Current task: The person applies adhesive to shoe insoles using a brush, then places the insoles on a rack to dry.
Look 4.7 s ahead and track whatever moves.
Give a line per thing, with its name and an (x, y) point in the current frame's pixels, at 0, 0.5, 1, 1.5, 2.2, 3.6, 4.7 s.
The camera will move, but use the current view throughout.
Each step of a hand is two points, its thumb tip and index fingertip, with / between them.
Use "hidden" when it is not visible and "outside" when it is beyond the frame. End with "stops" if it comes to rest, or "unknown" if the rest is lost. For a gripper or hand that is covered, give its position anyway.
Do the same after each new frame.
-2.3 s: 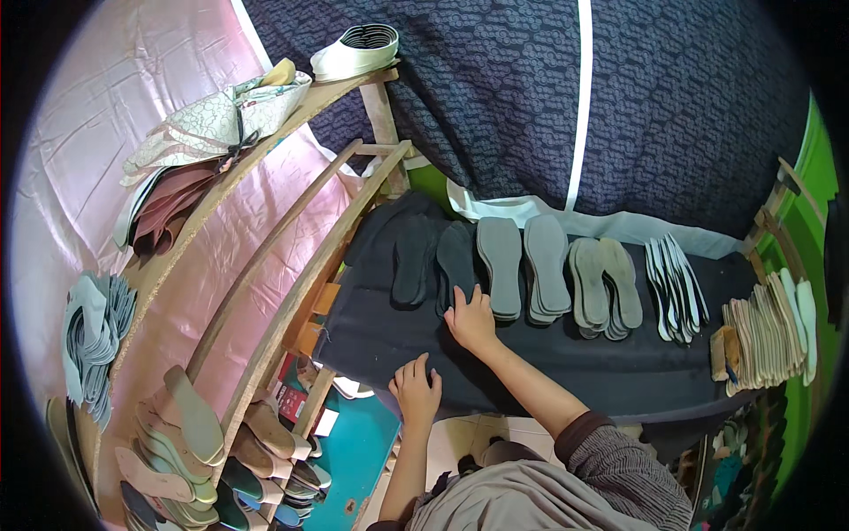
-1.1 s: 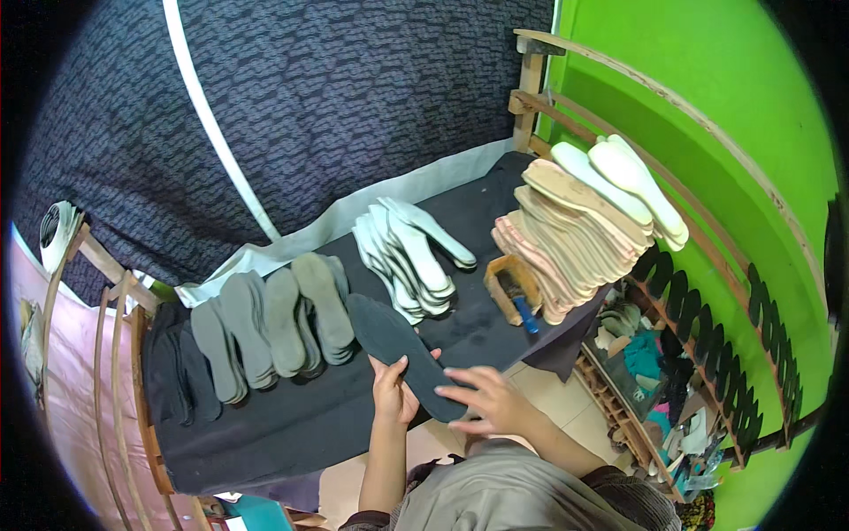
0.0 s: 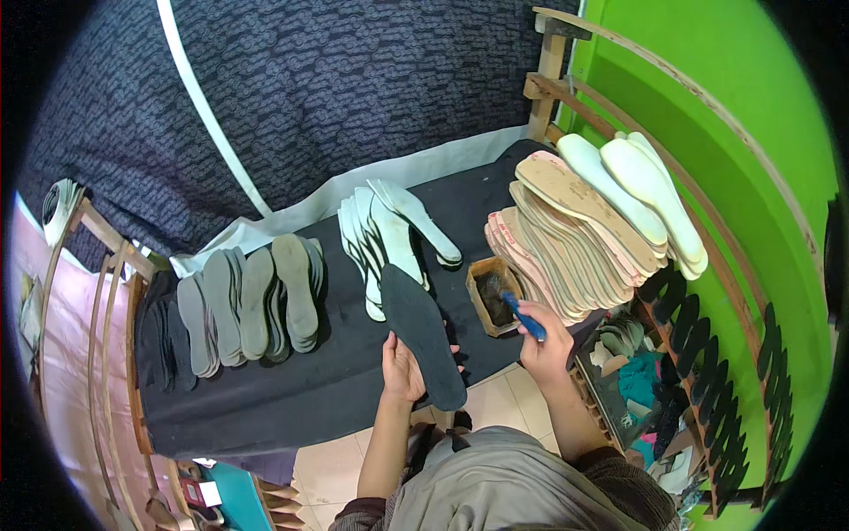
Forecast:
black insole: (423, 335) (381, 346) (371, 345) (363, 352) (364, 351) (358, 353) (360, 359)
blue-handled glue brush: (521, 315) (464, 326) (371, 304) (349, 350) (334, 334) (330, 367) (336, 370)
left hand: (390, 332)/(427, 315) (349, 343)/(394, 326) (337, 344)/(389, 345) (332, 345)/(382, 347) (337, 348)/(386, 349) (332, 348)/(377, 344) (333, 351)/(371, 344)
right hand: (522, 326)/(520, 309) (470, 338)/(475, 325) (385, 329)/(369, 318) (373, 355)/(358, 348) (353, 351)/(341, 340) (353, 370)/(338, 360) (358, 387)/(346, 377)

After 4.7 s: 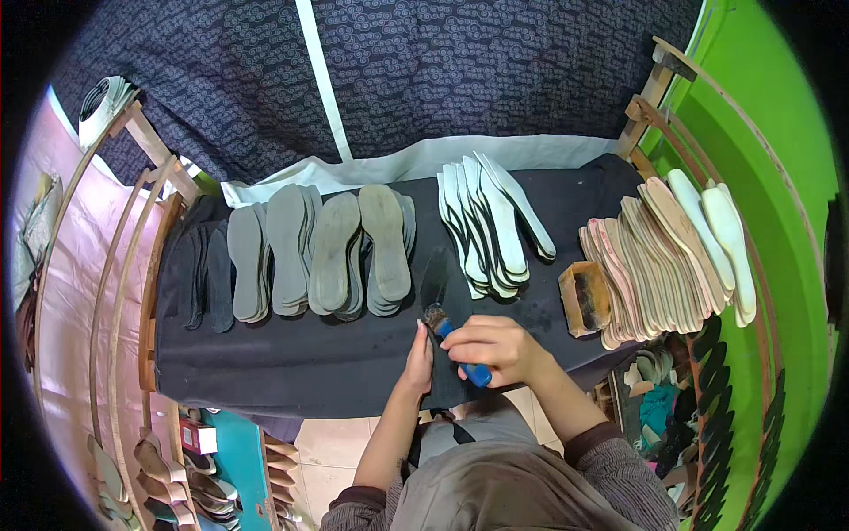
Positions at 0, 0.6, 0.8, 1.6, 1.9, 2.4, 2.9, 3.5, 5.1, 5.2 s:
blue-handled glue brush: (455, 344) (472, 336) (475, 330) (474, 343) (483, 284) (493, 273) (497, 271) (499, 271) (493, 288) (496, 310)
left hand: (416, 318)/(455, 319) (417, 317)/(470, 325) (404, 314)/(464, 318) (407, 315)/(460, 322) (417, 315)/(472, 331) (416, 315)/(476, 327) (420, 316)/(478, 329) (419, 318)/(478, 331) stops
right hand: (459, 364)/(455, 353) (471, 363)/(471, 349) (474, 353)/(474, 337) (472, 354)/(469, 340) (479, 297)/(482, 285) (491, 286)/(495, 275) (502, 278)/(500, 267) (510, 281)/(504, 268) (506, 303)/(502, 291) (504, 309)/(499, 300)

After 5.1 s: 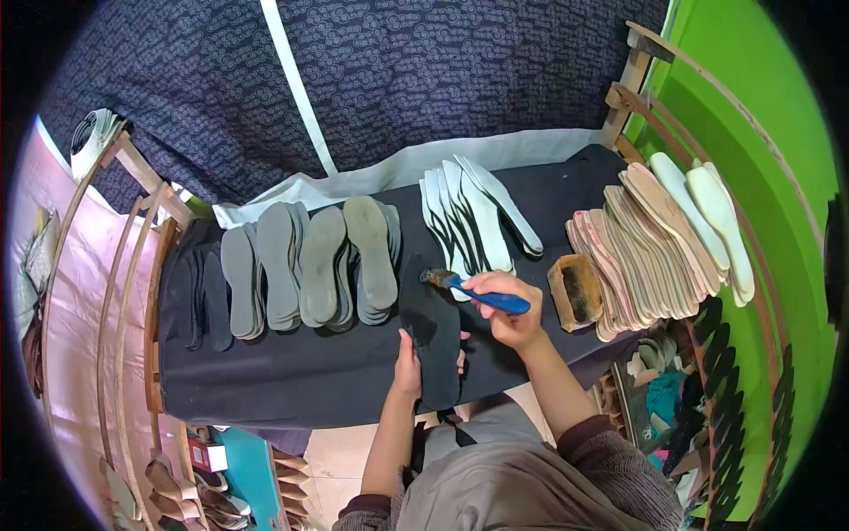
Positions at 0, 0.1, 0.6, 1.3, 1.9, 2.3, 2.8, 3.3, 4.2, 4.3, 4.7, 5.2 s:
black insole: (434, 332) (434, 333) (428, 332) stops
blue-handled glue brush: (474, 291) (478, 312) (475, 315) (466, 326) (450, 360) (452, 352) (431, 341) (422, 350) (455, 331) (458, 343) (467, 320) (467, 325)
left hand: (398, 327)/(465, 333) (399, 327)/(461, 334) (395, 326)/(453, 330) (391, 327)/(449, 330) (383, 327)/(438, 319) (383, 327)/(435, 315) (383, 332)/(432, 322) (384, 330)/(433, 318) (383, 332)/(426, 315) (387, 329)/(431, 315) (386, 329)/(439, 323) (387, 328)/(444, 323)
right hand: (488, 304)/(482, 293) (486, 311)/(480, 303) (477, 325)/(476, 312) (467, 342)/(466, 333) (454, 367)/(448, 358) (451, 365)/(449, 349) (435, 363)/(434, 352) (436, 372)/(423, 362) (458, 346)/(457, 337) (457, 360)/(454, 352) (467, 332)/(469, 320) (470, 334)/(466, 324)

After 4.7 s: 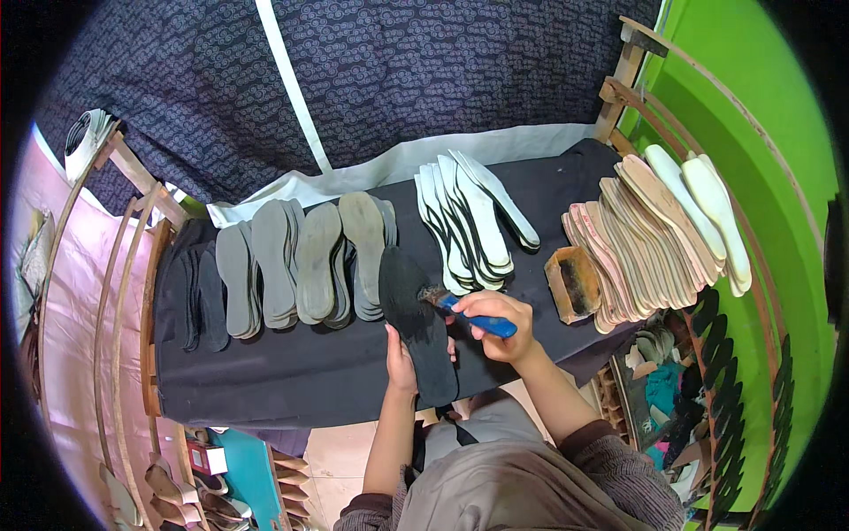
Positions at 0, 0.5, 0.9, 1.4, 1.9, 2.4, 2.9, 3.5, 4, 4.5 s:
black insole: (418, 325) (420, 326) (420, 325) (418, 324) (410, 323) (409, 322) (405, 315) (402, 313) (397, 314) (409, 313)
blue-handled glue brush: (466, 312) (466, 318) (468, 314) (453, 346) (446, 382) (450, 382) (457, 344) (461, 358) (463, 392) (603, 289)
left hand: (384, 324)/(437, 317) (384, 323)/(442, 316) (384, 323)/(440, 316) (383, 323)/(423, 304) (378, 323)/(425, 306) (377, 322)/(426, 307) (377, 322)/(416, 299) (376, 320)/(422, 301) (370, 321)/(414, 297) (379, 322)/(427, 303)
right hand: (466, 324)/(468, 312) (470, 326)/(466, 316) (468, 329)/(464, 315) (449, 364)/(448, 353) (444, 393)/(440, 380) (451, 396)/(446, 384) (461, 354)/(459, 344) (467, 368)/(459, 356) (468, 402)/(460, 392) (606, 294)/(607, 286)

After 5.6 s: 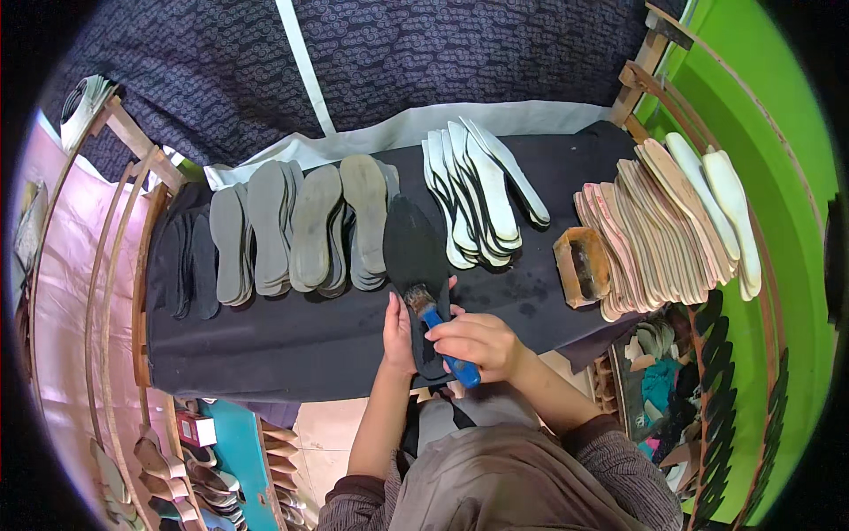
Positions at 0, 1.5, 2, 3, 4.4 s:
black insole: (419, 281) (410, 284) (411, 283) (413, 283) (402, 287)
blue-handled glue brush: (442, 335) (447, 346) (464, 321) (475, 322) (456, 371)
right hand: (441, 366)/(441, 348) (451, 359)/(446, 347) (467, 352)/(461, 335) (471, 338)/(468, 323) (460, 380)/(453, 372)

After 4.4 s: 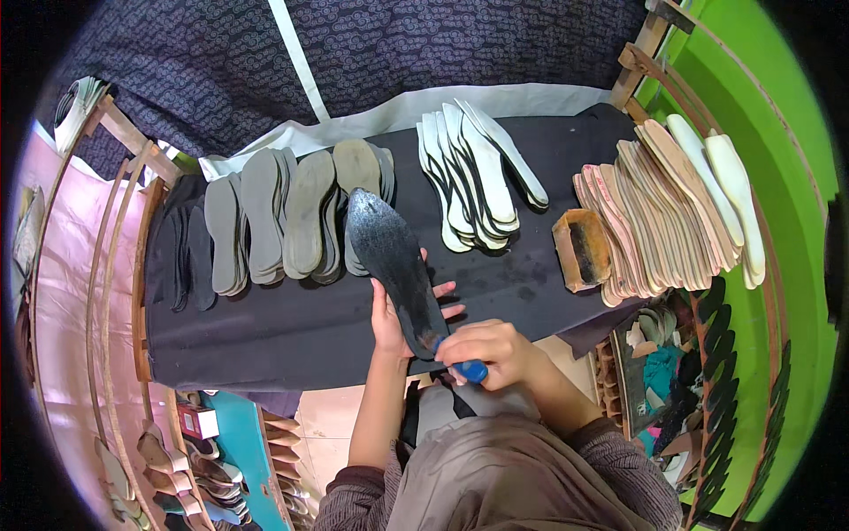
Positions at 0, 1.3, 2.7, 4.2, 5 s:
blue-handled glue brush: (452, 357) (462, 369) (466, 327) (473, 341) (478, 350)
right hand: (457, 366)/(449, 358) (466, 378)/(457, 370) (467, 339)/(464, 328) (473, 355)/(470, 344) (478, 366)/(475, 353)

